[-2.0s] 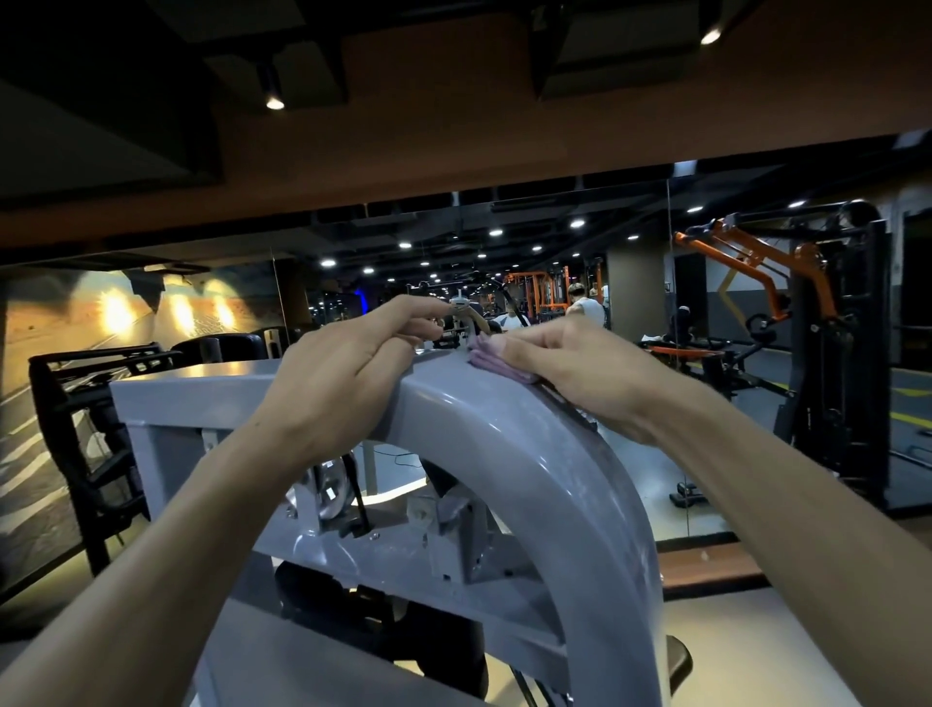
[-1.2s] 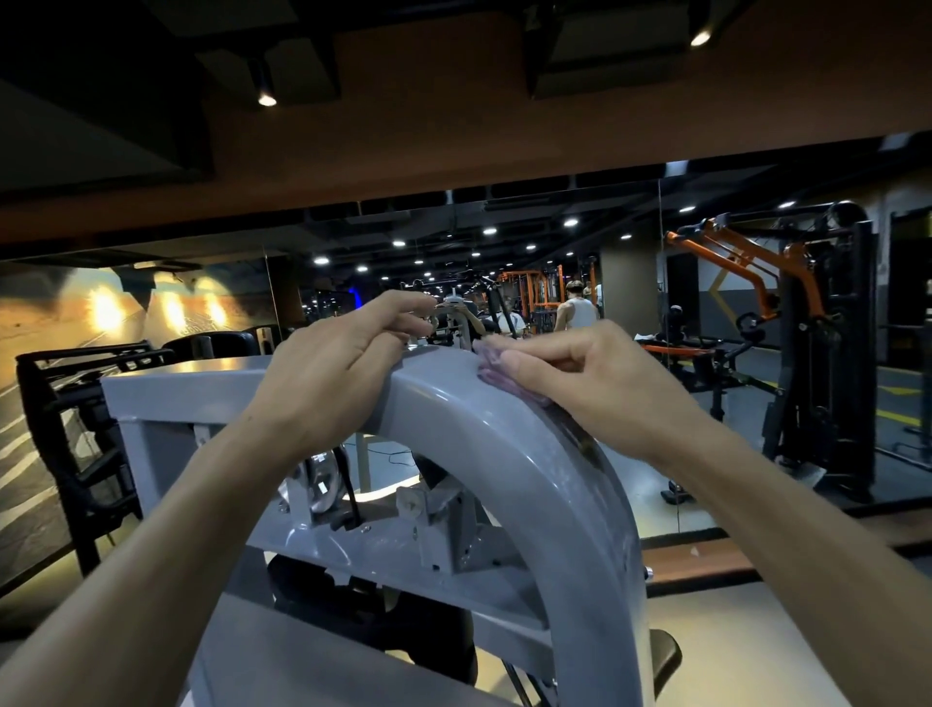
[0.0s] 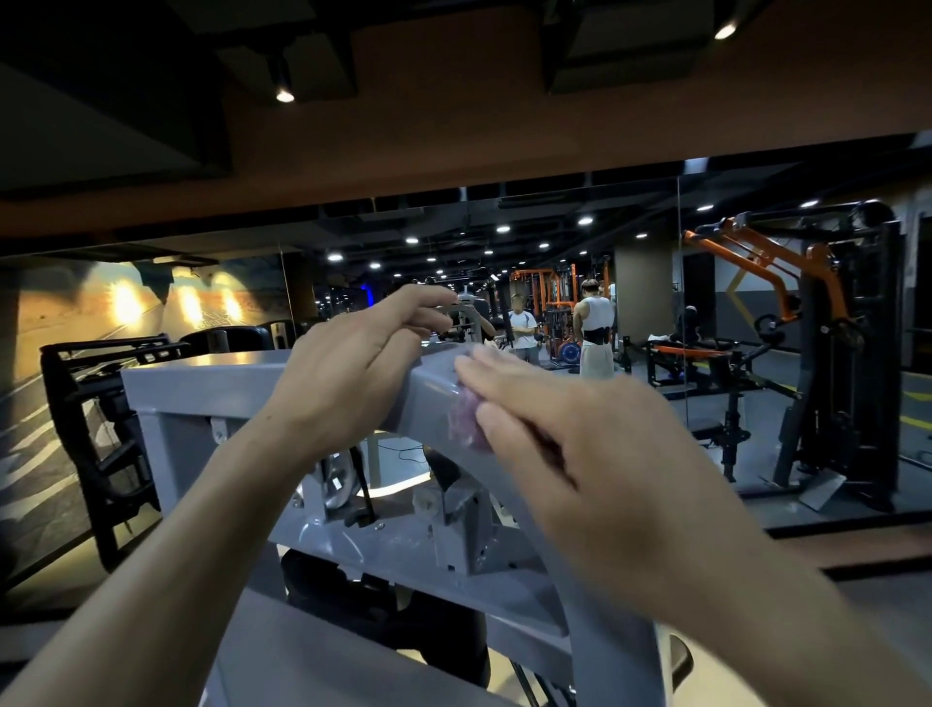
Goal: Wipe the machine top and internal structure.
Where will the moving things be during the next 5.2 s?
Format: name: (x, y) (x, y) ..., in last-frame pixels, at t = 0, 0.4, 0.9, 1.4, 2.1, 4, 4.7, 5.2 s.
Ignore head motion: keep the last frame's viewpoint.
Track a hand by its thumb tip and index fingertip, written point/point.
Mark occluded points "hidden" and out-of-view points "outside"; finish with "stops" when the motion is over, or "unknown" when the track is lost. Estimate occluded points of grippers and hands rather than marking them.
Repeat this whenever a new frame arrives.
purple cleaning cloth: (467, 414) (494, 442) (553, 483) (541, 480) (573, 504) (562, 407) (620, 458) (664, 534)
left hand: (411, 327)/(458, 285) (410, 329)/(461, 286) (409, 333)/(464, 290) (413, 330)/(466, 295) (468, 307)/(514, 274) (493, 336)/(542, 295) (495, 333)/(543, 298) (504, 335)/(548, 303)
right hand: (493, 401)/(459, 382) (516, 458)/(516, 380) (569, 517)/(582, 426) (571, 519)/(569, 425) (558, 541)/(572, 462) (537, 384)/(552, 381) (659, 419)/(594, 399) (696, 561)/(645, 445)

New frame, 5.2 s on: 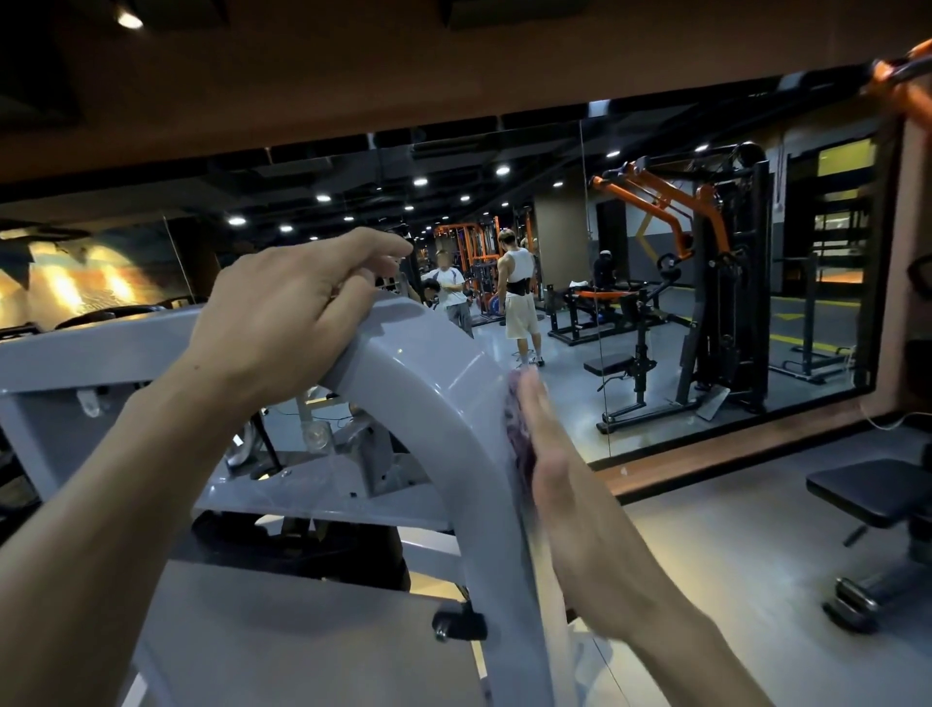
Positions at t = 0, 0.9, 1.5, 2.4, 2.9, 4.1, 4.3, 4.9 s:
purple cleaning cloth: (518, 426) (512, 540) (503, 542) (464, 424) (499, 507) (509, 545) (526, 666) outside
left hand: (365, 264)/(411, 232) (353, 268)/(400, 233) (380, 308)/(430, 276) (376, 588)/(406, 541) (413, 674)/(450, 616) (445, 663)/(474, 602) (452, 679)/(472, 604) (446, 689)/(474, 610)
right hand: (531, 436)/(511, 357) (473, 565)/(518, 471) (479, 599)/(528, 488) (455, 450)/(499, 368) (481, 524)/(522, 447) (510, 569)/(563, 495) (521, 702)/(563, 618) outside/(596, 672)

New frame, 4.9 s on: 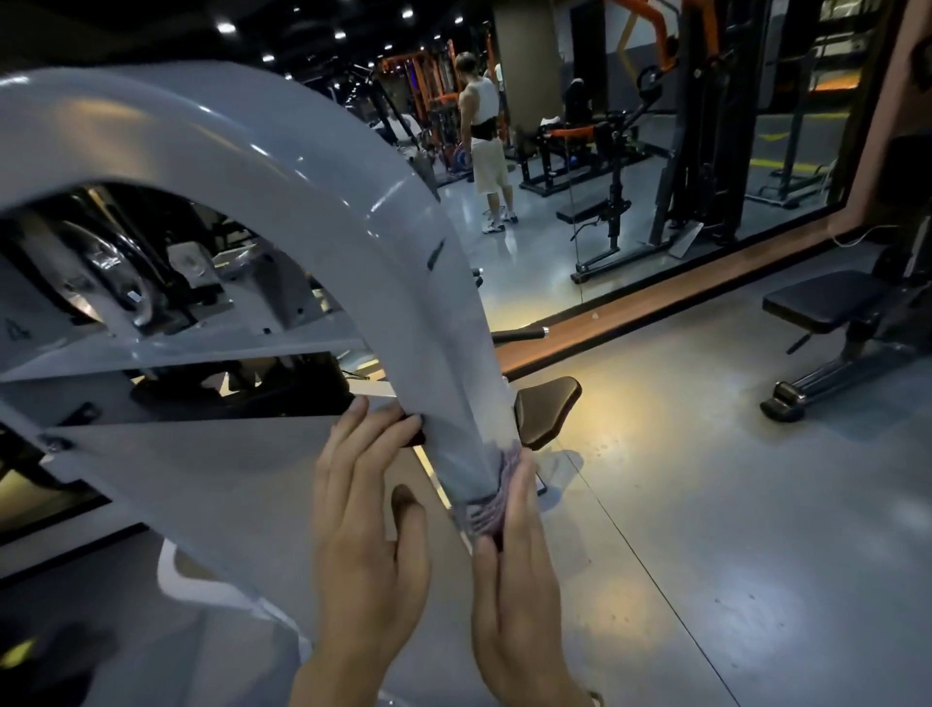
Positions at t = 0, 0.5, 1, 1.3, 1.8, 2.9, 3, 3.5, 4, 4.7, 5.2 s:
purple cleaning cloth: (491, 506) (471, 426) (419, 430) (485, 522) (551, 487) (467, 250) (458, 242) (411, 198) (473, 291) (500, 383) (532, 482)
left hand: (393, 487)/(409, 419) (368, 478)/(383, 399) (363, 475)/(382, 401) (365, 476)/(382, 405) (378, 472)/(396, 401) (387, 458)/(397, 402) (392, 454)/(398, 401) (396, 461)/(396, 404) (399, 465)/(398, 404) (409, 480)/(393, 406) (428, 495)/(389, 406)
right hand: (483, 522)/(531, 456) (459, 440)/(504, 365) (434, 464)/(430, 399) (514, 549)/(462, 517) (541, 511)/(563, 444) (476, 260)/(474, 216) (493, 340)/(482, 302) (430, 95)/(380, 110) (484, 217)/(419, 231) (497, 351)/(477, 327) (531, 458)/(517, 429)

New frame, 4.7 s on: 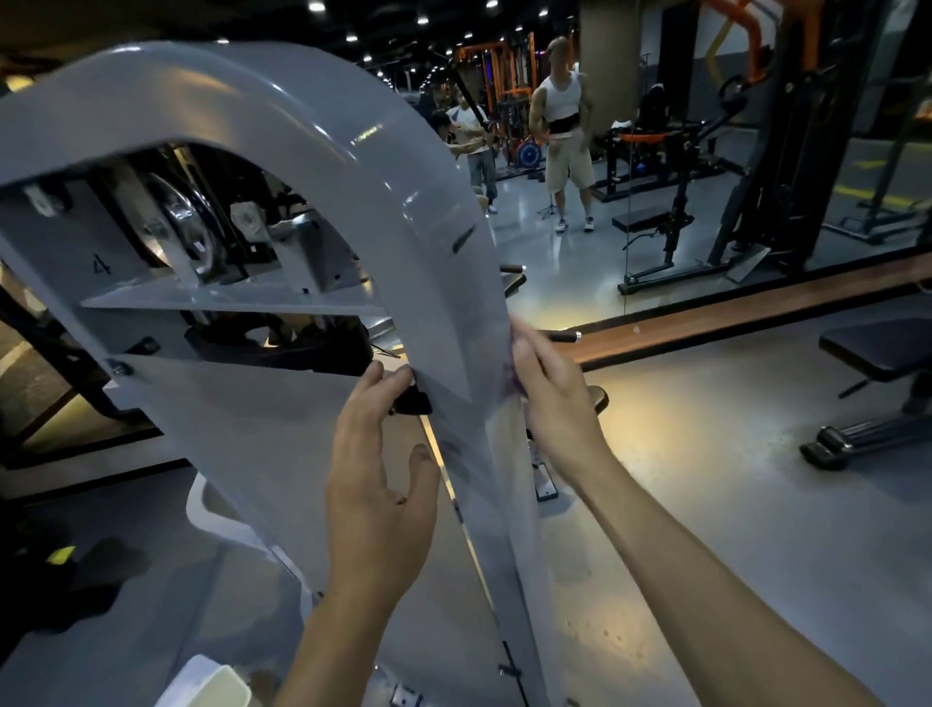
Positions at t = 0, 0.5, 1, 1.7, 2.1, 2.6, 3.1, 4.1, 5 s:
purple cleaning cloth: (511, 372) (530, 472) (530, 469) (500, 424) (504, 489) (469, 518) (468, 509) (470, 524) (483, 659)
left hand: (410, 446)/(404, 375) (426, 462)/(400, 374) (427, 465)/(404, 374) (418, 472)/(403, 380) (415, 472)/(403, 382) (401, 470)/(403, 385) (387, 466)/(402, 387) (375, 494)/(393, 418) (447, 616)/(455, 587)
right hand: (512, 340)/(498, 316) (532, 450)/(524, 420) (535, 452)/(527, 420) (470, 447)/(521, 381) (463, 512)/(533, 444) (482, 545)/(495, 483) (470, 504)/(497, 492) (467, 519)/(493, 501) (471, 660)/(495, 677)

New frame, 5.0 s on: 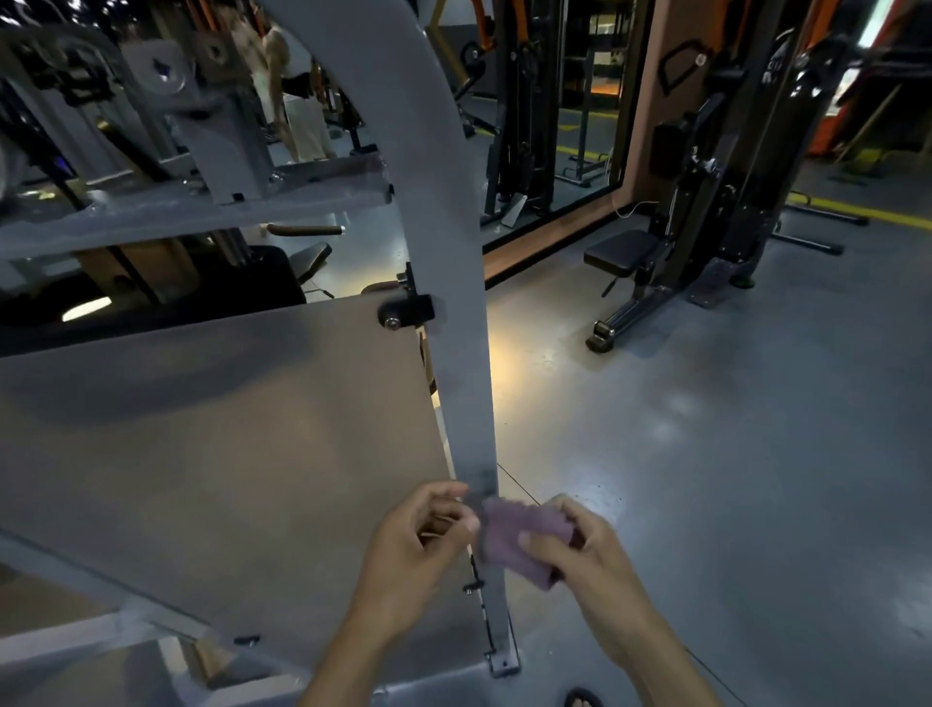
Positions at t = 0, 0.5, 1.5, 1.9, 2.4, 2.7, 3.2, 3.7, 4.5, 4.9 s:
purple cleaning cloth: (523, 536) (495, 421) (491, 437) (500, 462) (500, 468) (503, 479) (509, 472) (501, 443) (495, 404) (496, 407)
left hand: (472, 525)/(468, 498) (436, 487)/(448, 478) (465, 488)/(485, 483) (467, 502)/(483, 496) (472, 499)/(492, 496) (471, 499)/(493, 495) (471, 499)/(492, 494) (467, 501)/(492, 492) (469, 499)/(493, 489) (474, 494)/(495, 490)
right hand: (515, 542)/(537, 545) (504, 427)/(495, 435) (493, 444)/(512, 409) (502, 475)/(513, 441) (508, 475)/(507, 451) (510, 485)/(513, 457) (514, 477)/(515, 452) (509, 450)/(502, 429) (506, 349)/(460, 368) (505, 370)/(469, 369)

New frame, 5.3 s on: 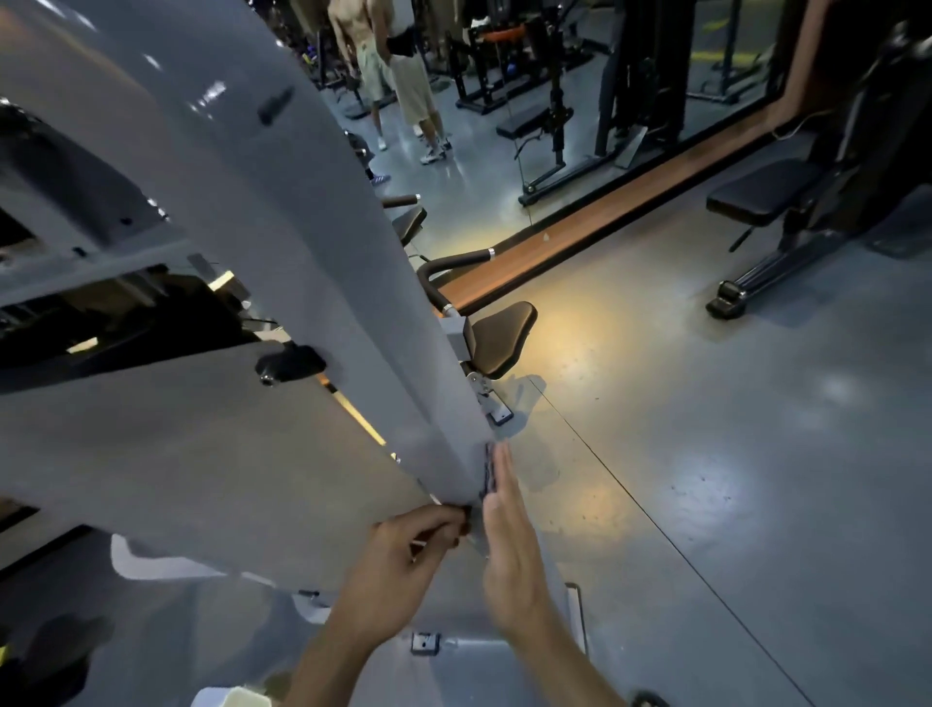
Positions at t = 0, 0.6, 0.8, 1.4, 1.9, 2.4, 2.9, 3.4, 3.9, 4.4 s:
purple cleaning cloth: (488, 471) (466, 490) (444, 466) (274, 289) (430, 501) (524, 596) (552, 619) (508, 525) (515, 542) (520, 548)
left hand: (447, 528)/(470, 526) (372, 560)/(395, 548) (360, 571)/(387, 556) (324, 536)/(339, 511) (351, 560)/(367, 535) (404, 541)/(427, 530) (452, 552)/(478, 545) (480, 570)/(511, 560) (487, 574)/(516, 557) (491, 583)/(524, 568)
right hand: (490, 484)/(500, 435) (445, 503)/(474, 437) (423, 473)/(465, 390) (317, 362)/(256, 298) (471, 499)/(390, 460) (538, 600)/(493, 569) (552, 619)/(532, 613) (502, 536)/(519, 500) (512, 562)/(527, 521) (521, 571)/(530, 529)

